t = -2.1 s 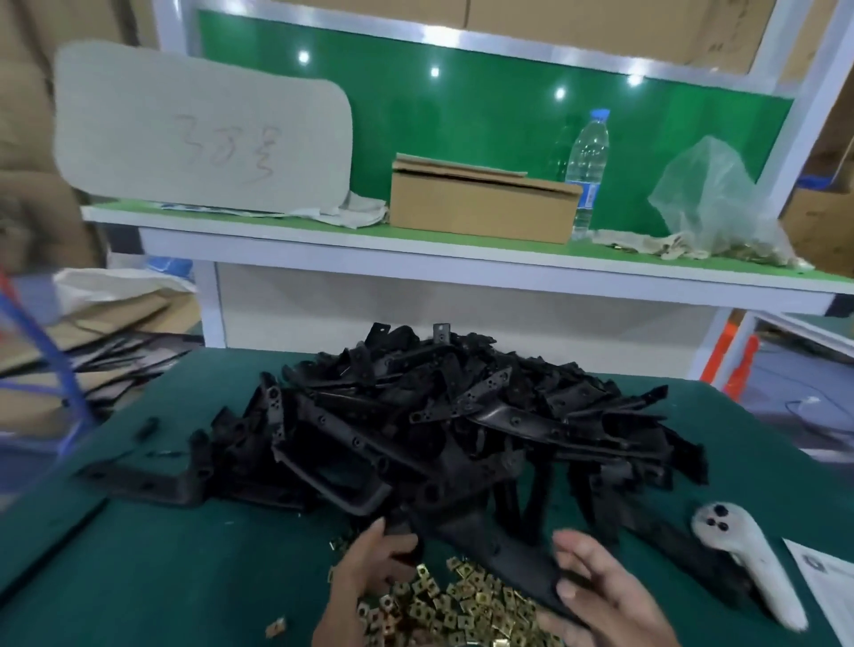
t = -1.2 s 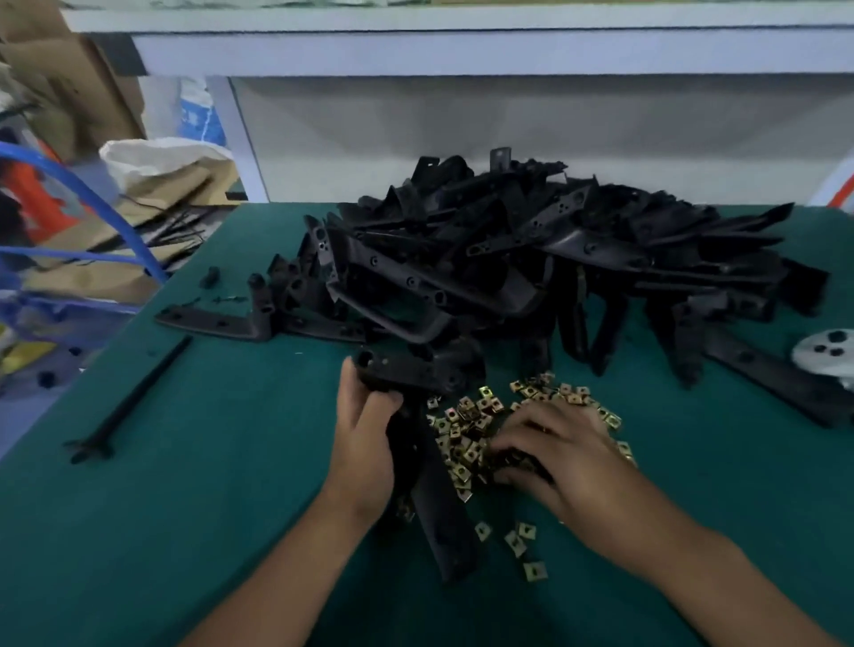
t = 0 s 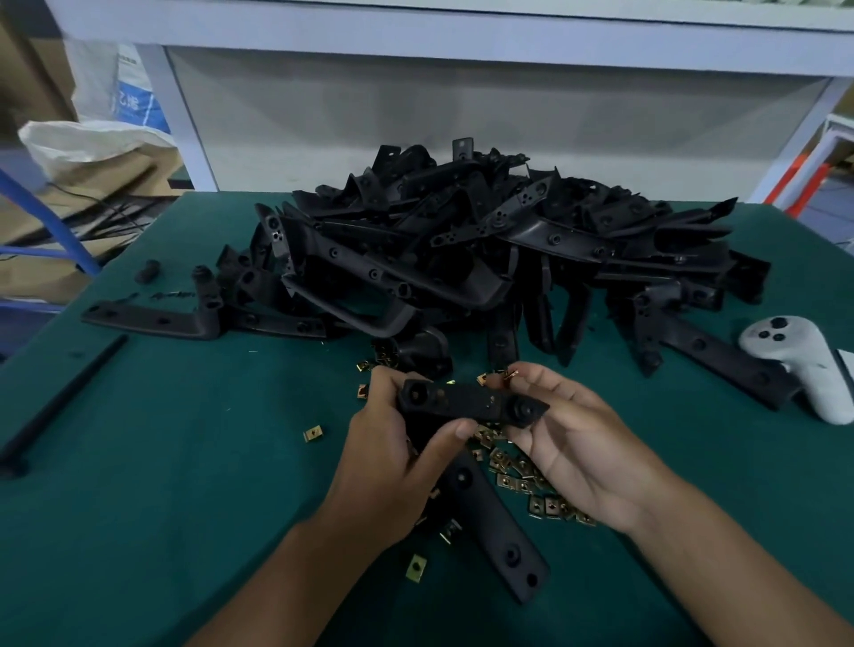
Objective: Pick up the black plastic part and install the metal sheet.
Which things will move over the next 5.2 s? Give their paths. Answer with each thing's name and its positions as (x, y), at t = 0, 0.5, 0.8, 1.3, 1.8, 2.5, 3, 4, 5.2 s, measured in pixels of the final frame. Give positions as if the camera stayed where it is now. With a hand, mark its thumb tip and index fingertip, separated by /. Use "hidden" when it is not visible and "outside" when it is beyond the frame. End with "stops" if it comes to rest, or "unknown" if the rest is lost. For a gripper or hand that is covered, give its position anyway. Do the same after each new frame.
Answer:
black plastic part: (460, 474) (455, 495) (468, 515) (470, 514) (470, 519) (468, 511) (469, 492) (464, 497) (470, 508)
small brass metal clip: (508, 375) (519, 380) (504, 389) (496, 410) (488, 415) (485, 418) (468, 410) (448, 409) (453, 419)
small brass metal clip: hidden hidden hidden hidden hidden hidden (539, 402) (505, 398) (505, 421)
left hand: (471, 416)/(435, 389) (481, 423)/(462, 399) (492, 446)/(504, 415) (488, 451)/(475, 409) (498, 451)/(480, 406) (492, 442)/(471, 400) (471, 425)/(470, 388) (481, 439)/(460, 394) (486, 448)/(472, 405)
right hand: (513, 384)/(495, 371) (524, 376)/(507, 365) (510, 395)/(486, 373) (501, 404)/(497, 402) (498, 409)/(488, 406) (510, 401)/(476, 400) (529, 413)/(502, 376) (512, 398)/(496, 376) (510, 412)/(500, 407)

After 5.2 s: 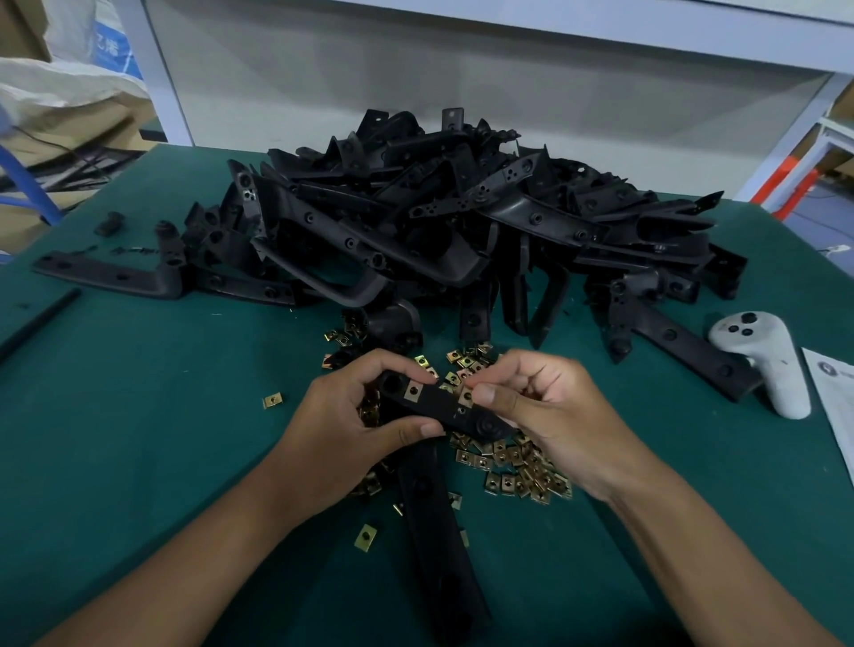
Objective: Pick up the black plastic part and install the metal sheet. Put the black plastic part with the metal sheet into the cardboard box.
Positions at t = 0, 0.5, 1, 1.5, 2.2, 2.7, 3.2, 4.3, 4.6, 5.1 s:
black plastic part: (422, 480) (419, 475) (422, 475) (503, 512) hidden hidden hidden hidden hidden hidden
black plastic part: (324, 287) (324, 287) (324, 287) (324, 287) (324, 287) (324, 287) (324, 287) (349, 285) (389, 322) (441, 428)
small brass metal clip: (412, 391) (405, 384) (405, 383) (467, 412) outside hidden hidden hidden hidden hidden
small brass metal clip: (466, 396) (457, 390) (452, 396) (531, 423) hidden hidden hidden hidden hidden hidden
left hand: (443, 422)/(433, 377) (433, 413)/(423, 373) (439, 411)/(422, 372) (476, 440)/(476, 401) unknown
right hand: (472, 387)/(462, 382) (455, 427)/(456, 384) (448, 417)/(451, 383) (526, 452)/(529, 403) unknown

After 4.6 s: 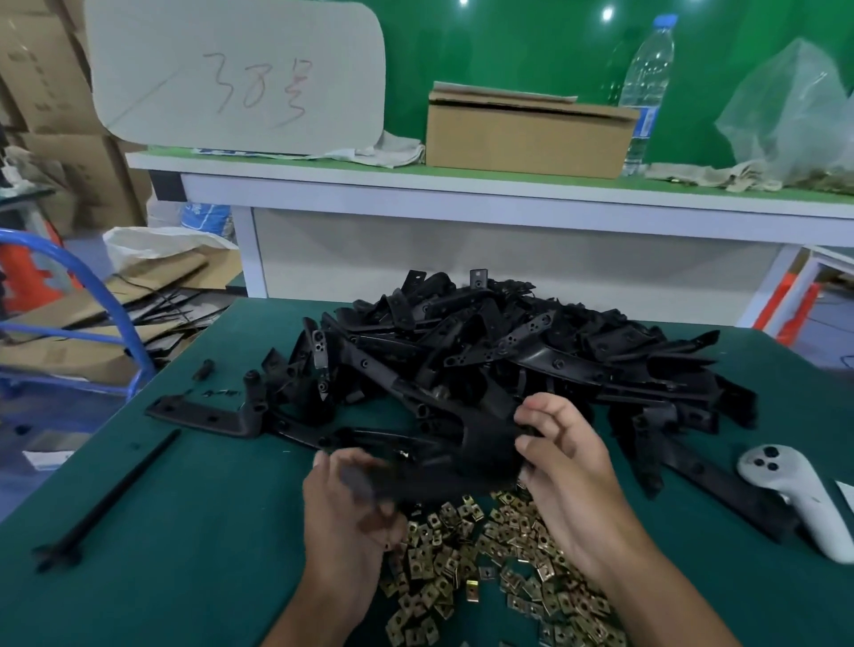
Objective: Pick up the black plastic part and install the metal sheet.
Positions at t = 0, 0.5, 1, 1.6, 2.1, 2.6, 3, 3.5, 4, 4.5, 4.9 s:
black plastic part: (447, 470) (500, 574) (502, 590) (502, 588) (513, 603) (515, 610) (514, 609) (508, 639) (501, 638) (496, 631) (500, 625)
small brass metal clip: hidden hidden hidden (555, 492) (577, 493) (560, 496) (551, 495) (538, 525) (526, 545) (518, 555) (520, 555)
left hand: (335, 446)/(374, 470) (501, 553)/(486, 532) (508, 572)/(491, 517) (525, 553)/(507, 509) (537, 582)/(519, 524) (536, 591)/(520, 534) (531, 586)/(532, 533) (537, 615)/(512, 551) (539, 594)/(510, 540) (525, 586)/(502, 533) (529, 586)/(511, 533)
right hand: (508, 440)/(516, 413) (535, 506)/(532, 470) (527, 558)/(517, 535) (564, 484)/(544, 485) (578, 505)/(555, 467) (560, 505)/(551, 456) (556, 499)/(547, 471) (541, 533)/(541, 514) (531, 543)/(522, 529) (537, 530)/(512, 533) (529, 548)/(524, 514)

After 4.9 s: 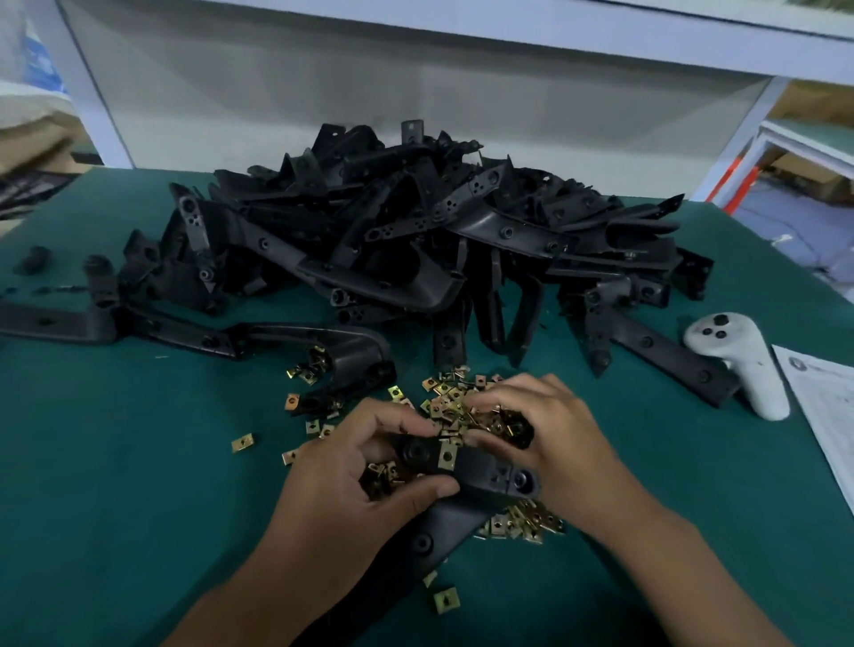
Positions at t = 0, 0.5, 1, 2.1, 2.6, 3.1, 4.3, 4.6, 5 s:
black plastic part: (416, 544) (417, 537) (413, 538) (403, 534) (400, 519) (414, 530) (442, 530) (436, 510) (502, 532)
small brass metal clip: (447, 456) (434, 447) (424, 445) (419, 442) (401, 427) (407, 434) (416, 448) (405, 422) (411, 501)
small brass metal clip: hidden (488, 387) (481, 414) (472, 434) (455, 422) (468, 430) (465, 413) (464, 408) (449, 442)
left hand: (457, 491)/(436, 432) (447, 479)/(435, 411) (449, 487)/(432, 433) (446, 473)/(424, 424) (429, 450)/(403, 403) (437, 462)/(411, 419) (465, 463)/(424, 418) (441, 449)/(402, 405) (449, 450)/(442, 432)
right hand: (464, 441)/(460, 404) (489, 392)/(477, 389) (482, 426)/(485, 390) (482, 421)/(476, 407) (449, 464)/(458, 398) (458, 459)/(477, 404) (472, 426)/(472, 446) (450, 438)/(454, 406) (439, 492)/(459, 420)

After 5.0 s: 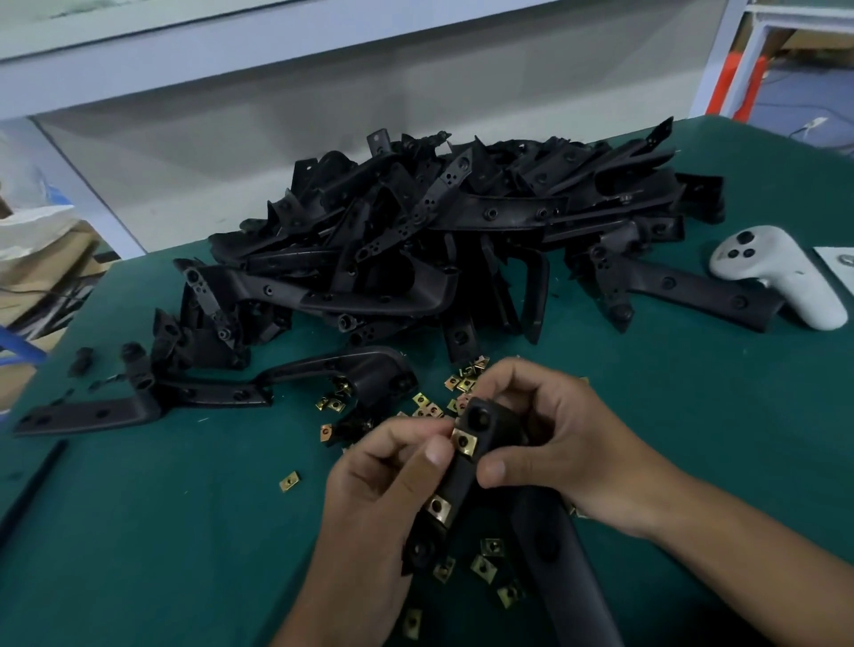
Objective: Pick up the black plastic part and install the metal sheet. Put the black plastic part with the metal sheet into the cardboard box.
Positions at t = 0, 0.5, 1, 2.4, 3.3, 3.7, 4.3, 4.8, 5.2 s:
black plastic part: (534, 520) (567, 525) (605, 545) (550, 447) hidden hidden hidden hidden hidden
small brass metal clip: (438, 508) (465, 543) (503, 589) (480, 366) hidden hidden hidden hidden hidden
small brass metal clip: (463, 442) (475, 475) (485, 508) (555, 328) hidden hidden hidden hidden hidden
left hand: (457, 452)/(460, 432) (476, 468)/(473, 485) (488, 504)/(484, 515) (501, 424)/(466, 369) unknown
right hand: (463, 493)/(468, 418) (473, 474)/(481, 440) (509, 485)/(492, 471) (563, 370)/(545, 361) unknown

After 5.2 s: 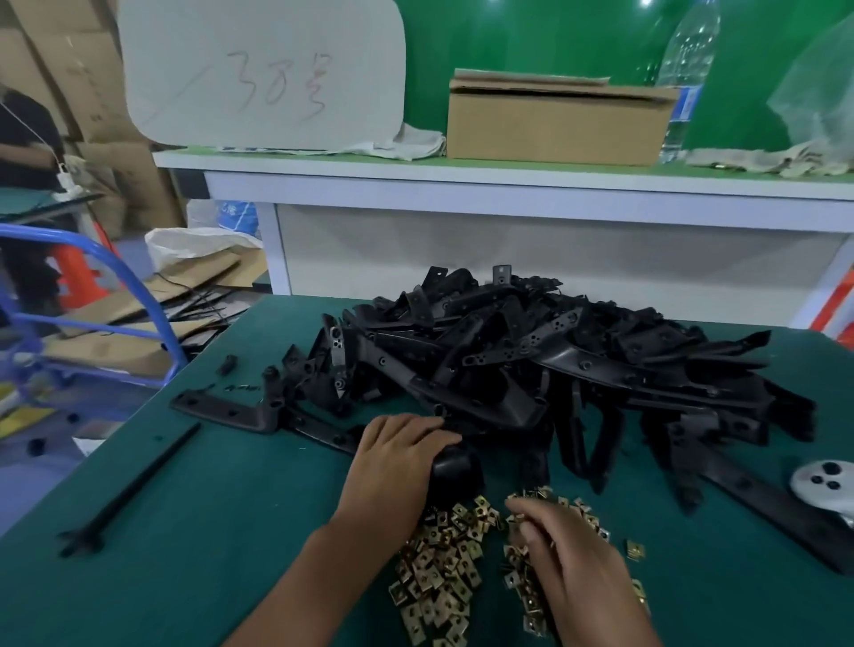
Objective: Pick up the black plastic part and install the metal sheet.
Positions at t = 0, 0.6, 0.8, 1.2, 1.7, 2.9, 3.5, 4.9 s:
black plastic part: (440, 464) (473, 548) (483, 586) (502, 644) outside outside outside (481, 617)
small brass metal clip: hidden hidden (546, 492) (539, 499) (526, 569) (531, 582) (519, 566) (484, 529)
left hand: (435, 473)/(461, 432) (479, 497)/(487, 499) (475, 525)/(496, 533) (512, 578)/(511, 566) (529, 606)/(522, 616) (531, 615)/(519, 604) (524, 598)/(518, 593) (486, 551)/(483, 517)
right hand: (516, 527)/(495, 513) (546, 508)/(532, 502) (556, 498)/(541, 499) (547, 504)/(531, 501) (533, 566)/(544, 566) (527, 566)/(540, 567) (516, 550)/(534, 567) (560, 550)/(551, 488)

